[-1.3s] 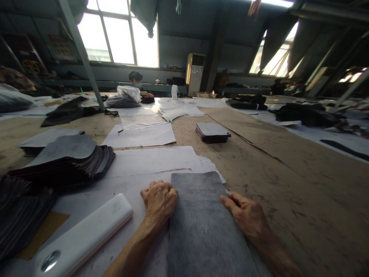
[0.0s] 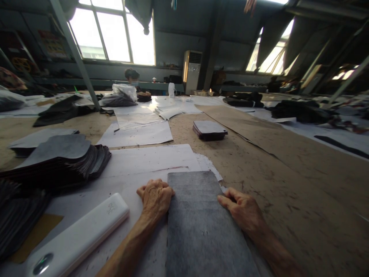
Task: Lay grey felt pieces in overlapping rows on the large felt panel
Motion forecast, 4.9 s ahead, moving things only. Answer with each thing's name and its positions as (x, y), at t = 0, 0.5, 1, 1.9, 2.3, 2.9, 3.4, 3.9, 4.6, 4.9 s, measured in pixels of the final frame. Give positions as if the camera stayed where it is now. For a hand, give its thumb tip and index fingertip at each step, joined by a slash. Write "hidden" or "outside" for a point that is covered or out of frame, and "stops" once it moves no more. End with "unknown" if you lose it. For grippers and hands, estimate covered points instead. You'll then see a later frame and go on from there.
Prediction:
stack of overlapping grey felt pieces: (201, 227) (201, 226) (201, 227) (203, 236) (200, 237) stops
left hand: (171, 189)/(169, 199) (168, 191)/(170, 200) (168, 191)/(170, 199) (172, 194)/(168, 200) (169, 179)/(164, 166) (200, 214)/(183, 181) (177, 202)/(180, 193) (176, 203)/(167, 208) (180, 192)/(174, 183) (208, 222)/(202, 192)
right hand: (220, 196)/(228, 205) (221, 196)/(226, 204) (223, 196)/(228, 205) (220, 196)/(226, 201) (210, 208)/(206, 186) (207, 224)/(198, 196) (205, 228)/(196, 198) (205, 228)/(198, 196) (205, 228)/(198, 198) (206, 228)/(203, 191)

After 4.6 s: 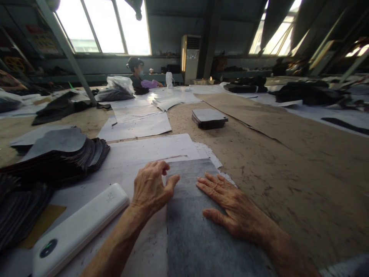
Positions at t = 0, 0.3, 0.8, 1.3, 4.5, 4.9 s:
stack of overlapping grey felt pieces: (199, 220) (199, 220) (199, 220) (209, 219) hidden hidden
left hand: (178, 179)/(172, 171) (207, 206)/(202, 178) stops
right hand: (205, 212)/(197, 184) (206, 212)/(203, 178) (211, 163)/(206, 156) (209, 160)/(210, 168) unknown

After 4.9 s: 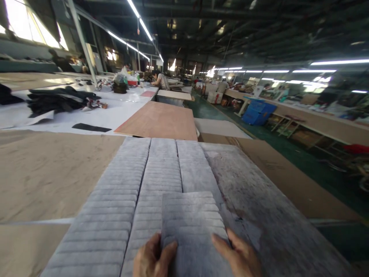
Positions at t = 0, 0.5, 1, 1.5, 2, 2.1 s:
stack of overlapping grey felt pieces: (193, 239) (209, 210) (207, 206) (207, 207) (208, 210) (208, 212)
left hand: (179, 233)/(174, 243) (191, 198)/(189, 208) (186, 199)/(186, 205) (185, 202)/(184, 204) (188, 199)/(186, 206) (189, 199)/(187, 205)
right hand: (215, 232)/(212, 233) (222, 197)/(223, 205) (222, 195)/(224, 206) (221, 196)/(223, 205) (221, 199)/(222, 204) (221, 200)/(223, 204)

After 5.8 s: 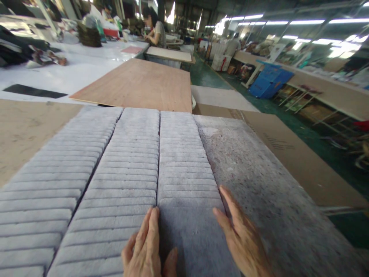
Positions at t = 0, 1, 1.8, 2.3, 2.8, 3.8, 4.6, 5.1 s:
stack of overlapping grey felt pieces: (191, 221) (192, 216) (190, 214) (191, 215) (192, 218) (193, 211) (193, 217) (195, 219)
left hand: (166, 242)/(155, 212) (165, 240)/(155, 210) (165, 241)/(153, 210) (165, 238)/(165, 211) (165, 237)/(166, 213) (165, 236)/(164, 210) (169, 242)/(165, 214) (186, 250)/(184, 221)
right hand: (219, 209)/(221, 188) (209, 193)/(213, 177) (212, 193)/(223, 207) (211, 195)/(220, 206) (207, 182)/(206, 166) (209, 191)/(219, 204) (208, 191)/(223, 202) (210, 191)/(217, 202)

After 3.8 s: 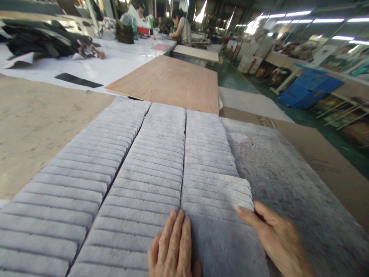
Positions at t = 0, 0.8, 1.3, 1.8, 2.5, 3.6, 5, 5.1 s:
stack of overlapping grey felt pieces: (219, 225) (219, 231) (220, 234) (219, 233) (219, 233) (218, 234) (223, 237) (223, 237)
left hand: (186, 244)/(189, 216) (192, 253)/(189, 221) (209, 266)/(209, 233) (209, 266)/(210, 234) (207, 264)/(210, 234) (189, 193)/(184, 200) stops
right hand: (240, 206)/(250, 224) (238, 205)/(255, 223) (240, 207)/(246, 220) (249, 215)/(253, 196) (233, 191)/(234, 176) (249, 206)/(247, 211) (251, 209)/(253, 220) (250, 209)/(254, 221)

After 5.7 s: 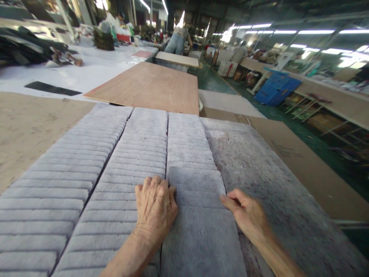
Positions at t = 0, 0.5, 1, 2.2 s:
stack of overlapping grey felt pieces: (199, 222) (199, 225) (197, 231) (202, 247)
left hand: (170, 187)/(168, 196) (170, 187)/(166, 185) (206, 259)/(190, 209) (167, 211)/(165, 222)
right hand: (223, 195)/(226, 204) (226, 195)/(227, 201) (202, 234)/(202, 203) (230, 216)/(236, 231)

